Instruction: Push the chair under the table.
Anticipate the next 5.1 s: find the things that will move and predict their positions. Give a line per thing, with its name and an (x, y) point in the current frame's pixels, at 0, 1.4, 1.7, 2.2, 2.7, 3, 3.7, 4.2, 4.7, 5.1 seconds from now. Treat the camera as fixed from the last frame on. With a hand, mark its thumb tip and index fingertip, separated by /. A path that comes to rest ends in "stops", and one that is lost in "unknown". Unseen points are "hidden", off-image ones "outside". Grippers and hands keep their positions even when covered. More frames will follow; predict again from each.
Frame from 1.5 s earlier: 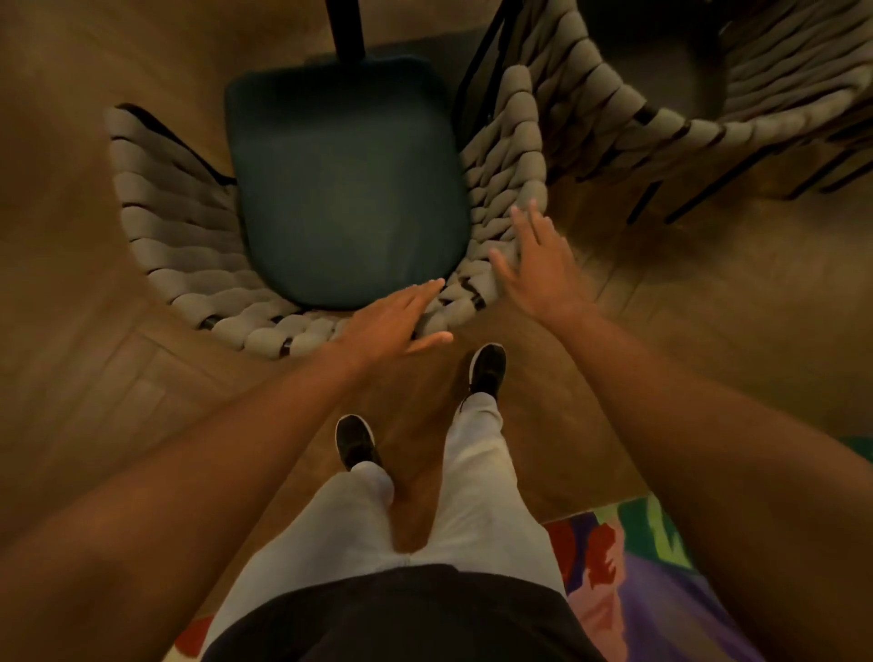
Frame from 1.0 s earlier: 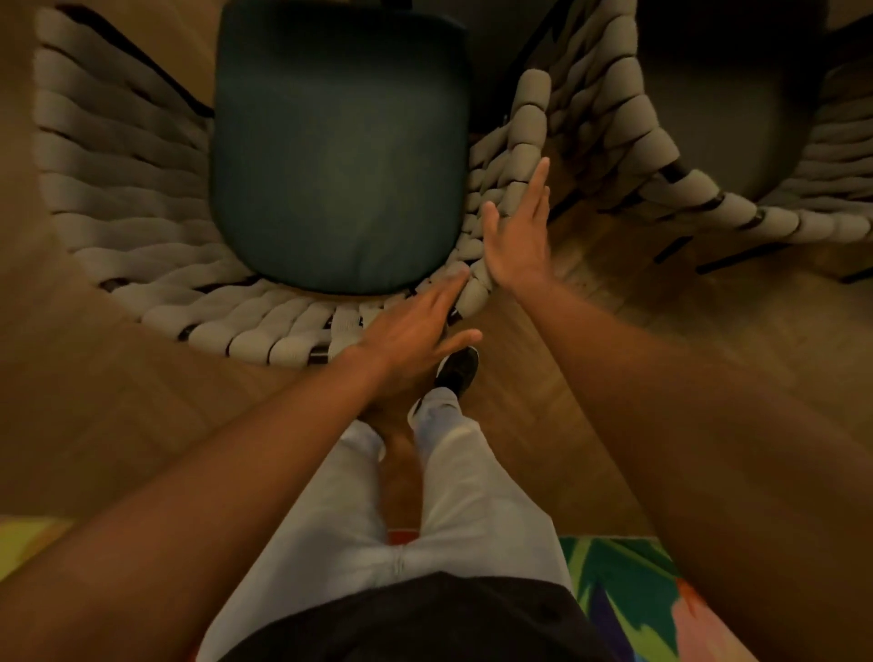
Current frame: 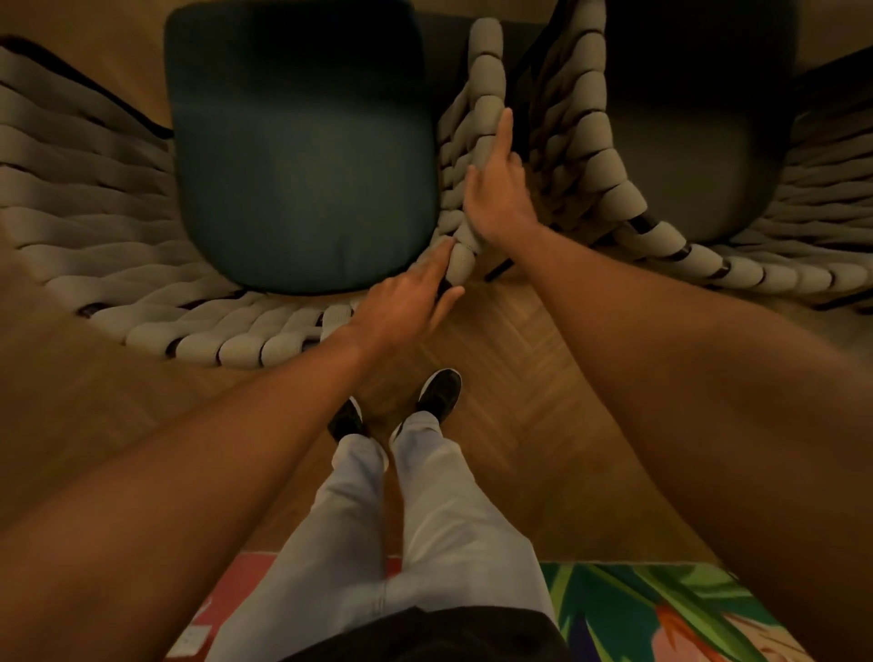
woven chair with dark teal seat: (300, 177) (200, 174) (197, 171) (199, 153) (228, 120) (233, 121) (273, 147) (295, 129) (310, 134) (303, 121)
left hand: (461, 285)/(448, 230) (11, 209)/outside (24, 175)/(2, 154) (13, 145)/outside (21, 81)/(1, 54) (7, 96)/outside (230, 314)/(250, 267) (255, 287)/(267, 238) (261, 289)/(275, 238) (230, 259)/(243, 211)
right hand: (473, 165)/(515, 110) (80, 313)/(101, 259) (55, 297)/(99, 247) (60, 273)/(111, 244) (41, 207)/(94, 180) (44, 215)/(90, 186) (276, 315)/(295, 270) (295, 284)/(317, 246) (298, 293)/(329, 251) (256, 262)/(308, 238)

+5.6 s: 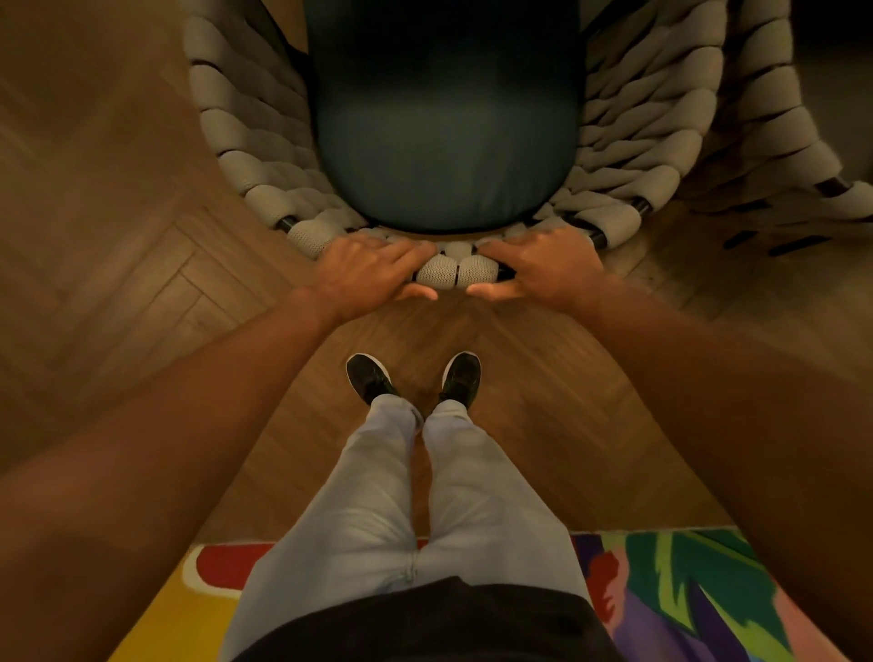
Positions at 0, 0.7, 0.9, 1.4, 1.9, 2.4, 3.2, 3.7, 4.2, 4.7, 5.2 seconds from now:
woven chair with dark teal seat: (447, 126) (451, 121) (451, 109) (452, 107) (452, 107) (452, 107) (452, 107) (452, 107) hidden hidden hidden
left hand: (432, 289)/(428, 238) (436, 274)/(428, 227) (436, 273)/(424, 228) (382, 328)/(364, 276) (179, 353)/(159, 311) outside outside outside outside outside outside
right hand: (472, 290)/(477, 241) (471, 274)/(489, 235) (473, 270)/(485, 226) (453, 318)/(451, 258) (223, 322)/(223, 268) outside/(20, 236) outside outside outside outside outside

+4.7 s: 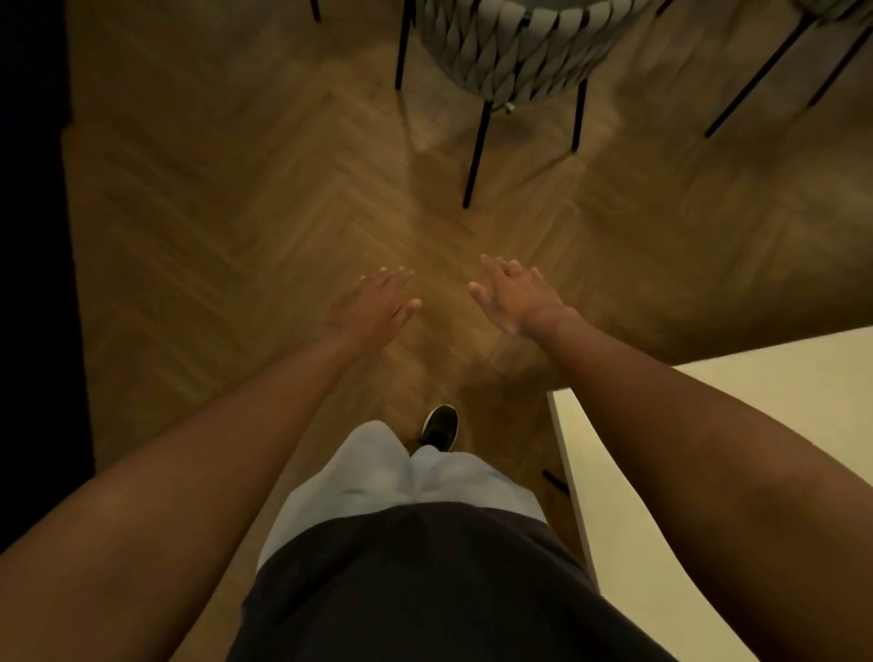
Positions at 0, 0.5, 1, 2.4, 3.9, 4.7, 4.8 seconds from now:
woven chair with gray seat: (518, 41) (518, 41) (518, 41) outside (623, 104) (550, 127) (541, 130)
left hand: (414, 300)/(406, 269) (460, 150)/(457, 130) (528, 39)/(527, 25) (592, 34)/(581, 28) (525, 141)/(552, 148) (436, 118)/(470, 133) (429, 116)/(464, 132)
right hand: (474, 283)/(487, 255) (522, 136)/(540, 125) (584, 34)/(600, 23) (614, 42)/(606, 34) (545, 159)/(558, 173) (441, 141)/(460, 157) (430, 133)/(449, 150)

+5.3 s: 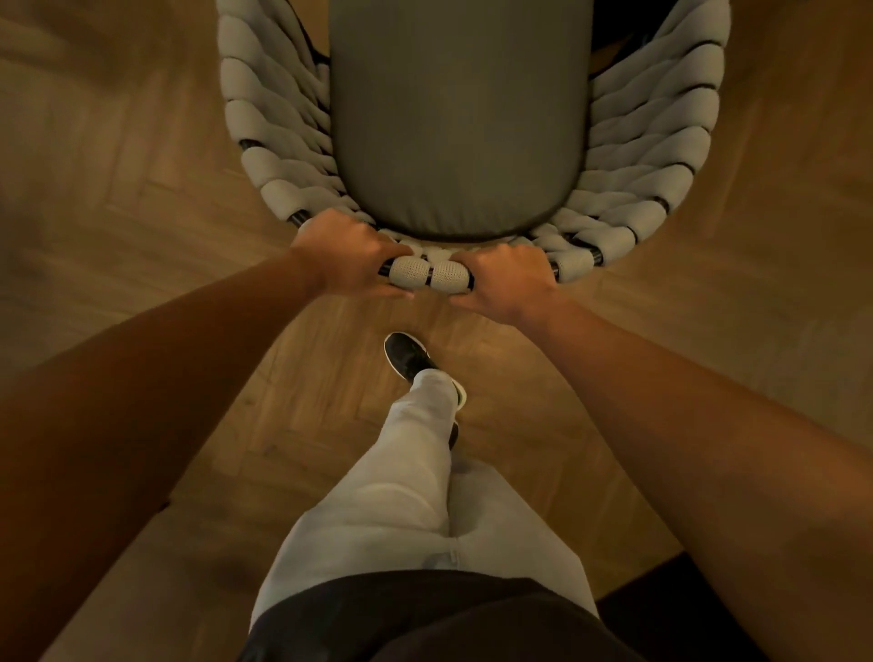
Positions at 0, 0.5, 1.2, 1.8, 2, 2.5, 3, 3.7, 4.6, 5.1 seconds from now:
woven chair with gray seat: (461, 126) (453, 102) (412, 24) outside outside outside outside outside outside outside
left hand: (417, 289)/(417, 245) (396, 241)/(400, 206) (282, 107)/(297, 90) (240, 11)/outside (221, 14)/outside outside outside outside outside outside
right hand: (446, 293)/(455, 263) (418, 253)/(438, 228) (314, 136)/(349, 124) (284, 55)/(319, 45) (262, 45)/(303, 42) (124, 46)/(179, 43) outside outside outside outside

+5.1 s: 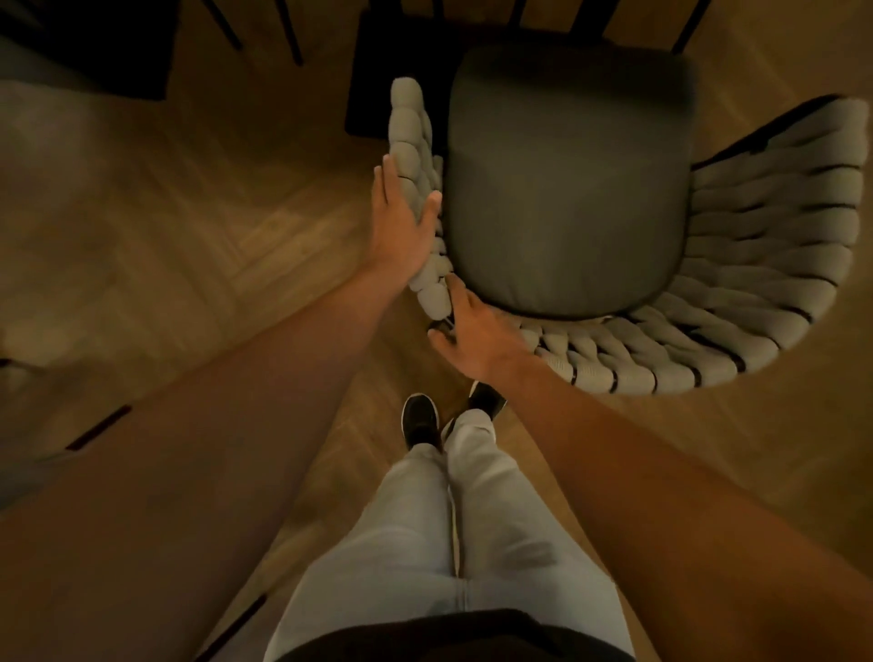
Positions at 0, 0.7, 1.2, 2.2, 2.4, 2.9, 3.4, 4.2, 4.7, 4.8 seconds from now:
woven chair with gray seat: (576, 212) (581, 190) (579, 162) (570, 160) (570, 160) (600, 164) (637, 130) (702, 112) (638, 127) (626, 133)
left hand: (435, 194)/(386, 159) (437, 145)/(401, 106) (426, 92)/(393, 49) (658, 298)/(665, 256) (765, 323)/(747, 265) (762, 317)/(739, 267) (814, 257)/(789, 204) (758, 280)/(741, 244) (586, 297)/(577, 250) (587, 299)/(577, 252)
right hand: (432, 328)/(450, 275) (445, 291)/(457, 253) (420, 232)/(435, 202) (724, 260)/(757, 232) (814, 245)/(860, 227) (799, 224)/(801, 225) (842, 155)/(843, 159) (828, 173)/(869, 128) (626, 301)/(620, 255) (616, 298)/(623, 261)

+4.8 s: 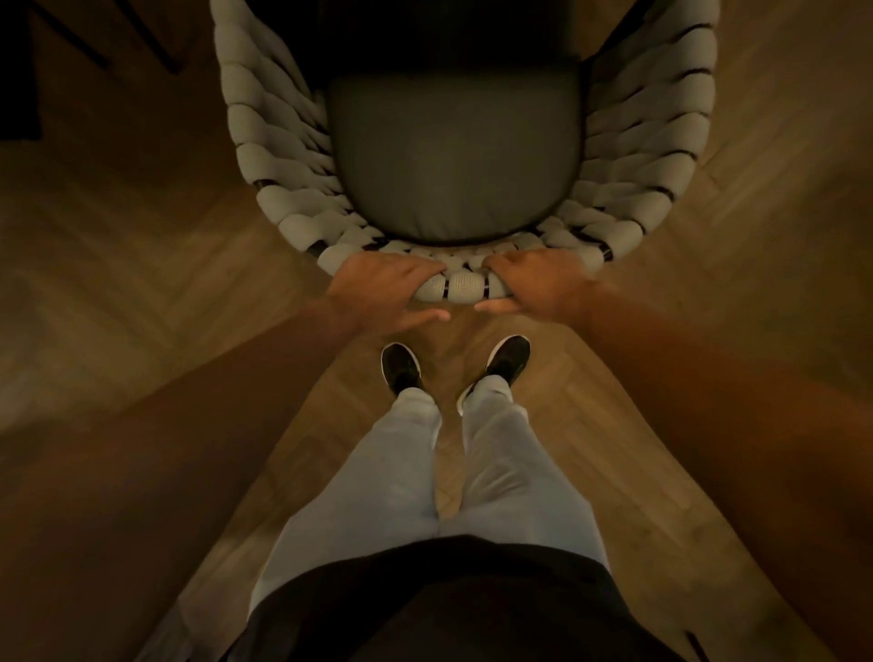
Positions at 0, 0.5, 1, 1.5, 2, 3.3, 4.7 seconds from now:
woven chair with gray seat: (458, 134) (455, 116) (458, 107) (463, 61) stops
woven chair with green seat: hidden hidden hidden (15, 661) (15, 661) (15, 661) (3, 562)
left hand: (447, 311)/(440, 260) (437, 267)/(433, 221) (436, 262)/(425, 220) (354, 286)/(325, 244) (175, 439)/(144, 409) outside outside
right hand: (478, 304)/(491, 258) (472, 267)/(486, 232) (468, 264)/(489, 225) (402, 273)/(388, 190) (192, 397)/(158, 324) outside outside

